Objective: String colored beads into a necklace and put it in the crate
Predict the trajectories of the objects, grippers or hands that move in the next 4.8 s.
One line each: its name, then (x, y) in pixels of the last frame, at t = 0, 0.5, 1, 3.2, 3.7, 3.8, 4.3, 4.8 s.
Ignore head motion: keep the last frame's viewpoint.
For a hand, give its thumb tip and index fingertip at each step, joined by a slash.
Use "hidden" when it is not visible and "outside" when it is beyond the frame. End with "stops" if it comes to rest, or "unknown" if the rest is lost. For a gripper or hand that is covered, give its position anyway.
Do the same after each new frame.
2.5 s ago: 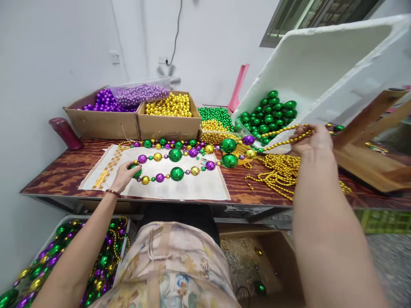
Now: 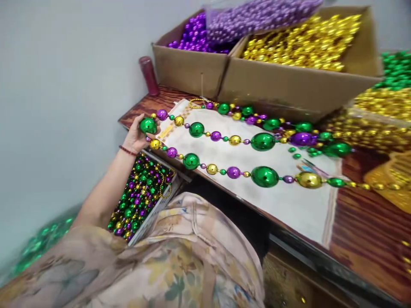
green, purple and gold bead necklace: (247, 158) (185, 155) (133, 150) (146, 163) hidden hidden hidden hidden
left hand: (145, 113)/(154, 118) (102, 137)/(107, 140) (109, 128)/(109, 132) (132, 155)/(129, 151) unknown

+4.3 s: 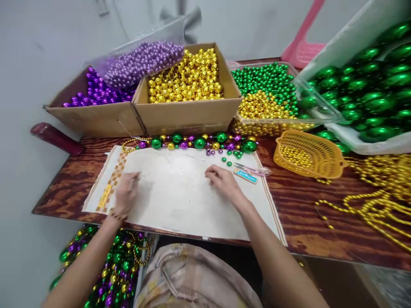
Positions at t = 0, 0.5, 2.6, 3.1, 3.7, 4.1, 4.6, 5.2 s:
strand of small gold beads: (340, 207) (340, 207) hidden (274, 206) (337, 221) (271, 215) (272, 214) (295, 217)
left hand: (131, 181)/(135, 175) (189, 156)/(190, 159) (138, 153)/(141, 155) (139, 151)/(142, 153) (205, 225)/(201, 230) (258, 197)/(246, 199) (258, 191)/(254, 196) (250, 189)/(248, 191)
right hand: (206, 174)/(203, 176) (242, 198)/(239, 203) unknown

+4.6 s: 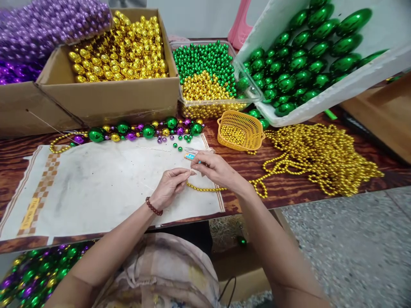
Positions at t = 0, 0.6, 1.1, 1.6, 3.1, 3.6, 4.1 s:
strand of small gold beads: (209, 189) (225, 187) (227, 187) (199, 188) (229, 182) (226, 181) (230, 181)
right hand: (192, 165)/(193, 171) (187, 178)/(187, 180) (187, 184)/(185, 190) (206, 177)/(199, 177) (195, 174)/(193, 175) (195, 168)/(194, 170) (208, 158)/(209, 165)

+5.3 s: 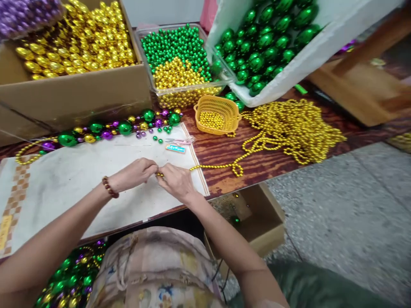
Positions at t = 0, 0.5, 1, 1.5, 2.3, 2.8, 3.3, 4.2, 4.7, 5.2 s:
strand of small gold beads: (199, 168) (169, 179) (146, 177) (92, 207) (101, 230) (95, 235) (96, 235) (94, 236) (102, 231) (100, 233)
left hand: (158, 169)/(153, 179) (159, 185)/(148, 191) (75, 181)/(67, 191) (10, 213)/(8, 219) (31, 253)/(35, 257) (31, 256)/(34, 256) (32, 257)/(34, 256) (32, 257)/(33, 257) (32, 253)/(37, 256) (29, 255)/(34, 257)
right hand: (160, 173)/(159, 174) (174, 179)/(172, 176) (202, 173)/(198, 172) (149, 211)/(149, 208) (143, 218)/(144, 212) (148, 217)/(146, 216) (144, 217)/(144, 218) (145, 220)/(146, 219) (141, 219)/(145, 219) (140, 218)/(145, 219)

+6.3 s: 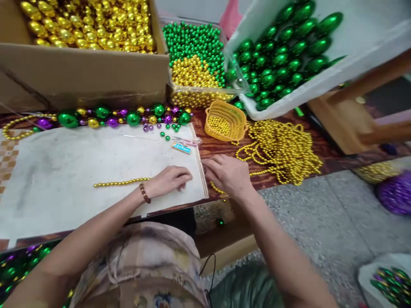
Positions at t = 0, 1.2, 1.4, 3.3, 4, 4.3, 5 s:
strand of small gold beads: (125, 182) (131, 166) (125, 165) hidden outside stops
piece of white string: hidden hidden (159, 182) hidden (133, 165) (157, 171) (151, 165)
left hand: (194, 178)/(192, 183) (178, 183)/(171, 196) (155, 188)/(149, 202) unknown

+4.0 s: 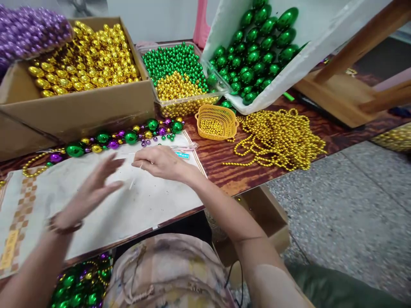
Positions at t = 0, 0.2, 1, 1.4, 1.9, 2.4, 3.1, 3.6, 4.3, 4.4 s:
pink thread snips: (183, 148) (183, 148) (183, 144) (214, 130) (203, 168) (194, 168) (144, 183) (143, 179) (179, 166) (180, 167)
piece of white string: (134, 180) (157, 181) (152, 177) (151, 182) (152, 183) (142, 186) (130, 176) (134, 176) (114, 199) (204, 219)
left hand: (117, 179)/(116, 155) (168, 168)/(167, 166) (154, 168)/(157, 169) (153, 167)/(157, 170) (152, 166)/(157, 170) (140, 166)/(146, 169) (122, 170)/(130, 166) (128, 170)/(136, 167) (156, 195)/(170, 196) (190, 207)/(201, 213)
right hand: (135, 161)/(141, 167) (143, 166)/(146, 170) (185, 147)/(181, 145) (214, 131)/(209, 133) (205, 169)/(203, 166) (196, 168)/(195, 168) (144, 184)/(141, 185) (142, 182)/(138, 184) (179, 169)/(179, 165) (183, 169)/(182, 164)

